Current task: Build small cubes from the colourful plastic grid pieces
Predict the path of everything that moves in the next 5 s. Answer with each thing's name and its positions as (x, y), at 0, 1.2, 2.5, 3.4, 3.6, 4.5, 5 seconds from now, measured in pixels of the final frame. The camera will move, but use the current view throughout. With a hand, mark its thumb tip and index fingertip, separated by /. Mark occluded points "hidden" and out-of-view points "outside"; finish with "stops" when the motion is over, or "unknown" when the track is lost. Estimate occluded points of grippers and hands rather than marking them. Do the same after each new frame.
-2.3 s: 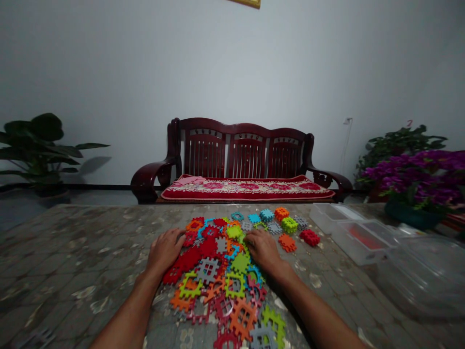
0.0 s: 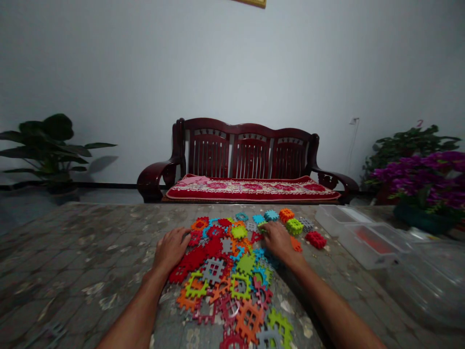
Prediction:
right hand: (266, 234)/(260, 230) (279, 232)/(268, 221) (273, 238)/(267, 233) (266, 235)/(268, 227) (259, 234)/(258, 228) (253, 237)/(253, 235) (253, 240)/(254, 238)

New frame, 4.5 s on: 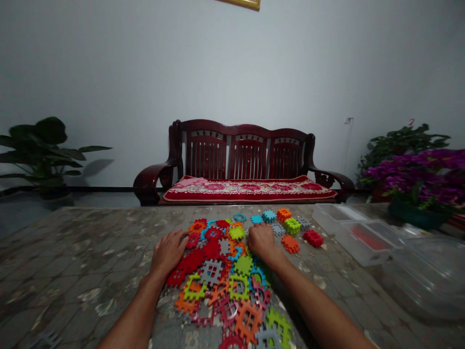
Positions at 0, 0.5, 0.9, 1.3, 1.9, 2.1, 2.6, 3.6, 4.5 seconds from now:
grey toothed tile: hidden hidden (254, 246) (251, 257) (251, 256) (251, 255) (279, 227) stops
right hand: (251, 237)/(251, 236) (251, 240)/(252, 239) (262, 250)/(263, 255) (261, 252)/(259, 248) (257, 269)/(254, 250) (258, 267)/(254, 250) (283, 232)/(284, 230) (281, 232)/(282, 227) (293, 240)/(292, 233)

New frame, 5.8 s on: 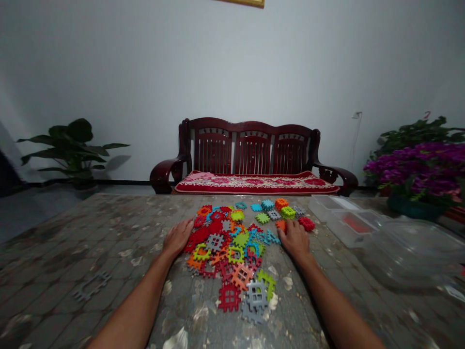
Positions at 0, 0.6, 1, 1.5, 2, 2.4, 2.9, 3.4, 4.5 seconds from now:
grey window grid tile: (256, 294) (256, 294) (256, 294) (255, 290) (253, 265) (252, 257) (251, 248) (251, 247) (279, 235)
grey window grid tile: (252, 312) (252, 312) (252, 312) (252, 303) (257, 279) (260, 271) stops
lime green window grid tile: (266, 283) (266, 283) (266, 283) (262, 277) (259, 263) (259, 248) stops
orange window grid tile: (243, 275) (243, 275) (243, 275) hidden hidden hidden (241, 262) stops
left hand: (189, 224)/(193, 221) (193, 230)/(196, 226) (226, 241)/(232, 233) (260, 321)/(266, 280) (259, 292)/(262, 265) (256, 262)/(260, 256) (247, 247)/(252, 231) (178, 228)/(176, 224) (184, 231)/(185, 228)
right hand: (281, 228)/(286, 222) (285, 225)/(286, 219) (283, 226)/(279, 224) (262, 236)/(258, 231) (260, 236)/(255, 233) (262, 234)/(257, 234) (263, 232)/(258, 232) (250, 258)/(248, 238) (285, 241)/(277, 226)

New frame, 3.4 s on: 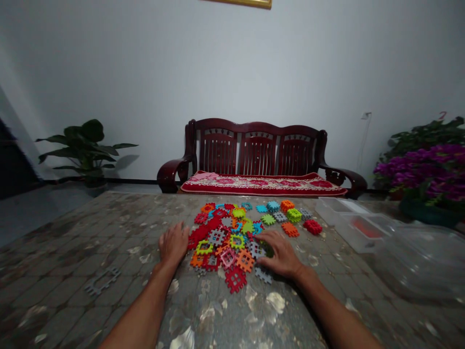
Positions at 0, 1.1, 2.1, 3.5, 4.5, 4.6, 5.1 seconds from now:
grey window grid tile: (256, 249) (285, 237) (282, 239) (283, 216) (278, 215) stops
left hand: (184, 227)/(182, 223) (189, 230)/(190, 227) stops
right hand: (256, 260)/(253, 239) (292, 243)/(282, 228) (281, 245)/(282, 235) (289, 222)/(292, 213) (285, 216)/(288, 212) (290, 217)/(293, 212) (280, 233)/(278, 229)

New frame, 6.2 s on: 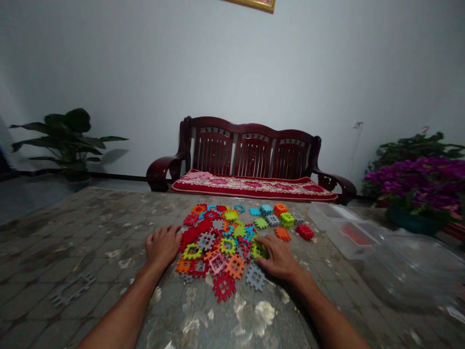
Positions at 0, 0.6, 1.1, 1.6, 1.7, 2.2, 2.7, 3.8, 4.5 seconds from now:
grey window grid tile: (255, 277) (255, 277) (256, 277) (264, 247) stops
grey window grid tile: hidden (255, 258) (257, 257) (265, 243) (266, 242) (266, 244) (267, 246) (275, 222) (272, 218)
lime green window grid tile: (259, 250) (259, 240) (259, 236) stops
right hand: (258, 259)/(254, 241) (261, 257)/(261, 253) (261, 269)/(262, 253) (273, 247)/(264, 244) (275, 249)/(264, 242) (277, 249)/(265, 233) (275, 253)/(271, 233) (280, 230)/(278, 224) (277, 222)/(276, 221)

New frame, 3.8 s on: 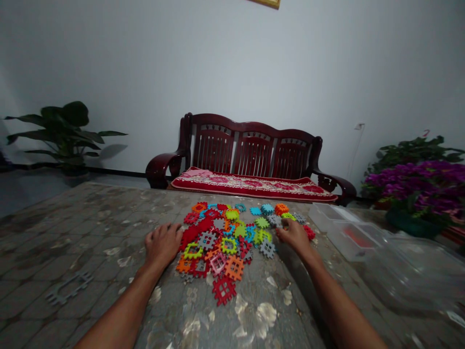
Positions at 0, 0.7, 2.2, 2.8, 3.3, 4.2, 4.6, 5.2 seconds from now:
grey window grid tile: (267, 249) (267, 249) (266, 247) (268, 239) (267, 237) (265, 234) (275, 220) (275, 218)
right hand: (281, 230)/(279, 224) (278, 222)/(277, 221) (271, 256)/(269, 242) (271, 248)/(270, 232) (270, 248)/(266, 231) (265, 240)/(266, 228) (276, 224)/(279, 216) (276, 222)/(279, 213)

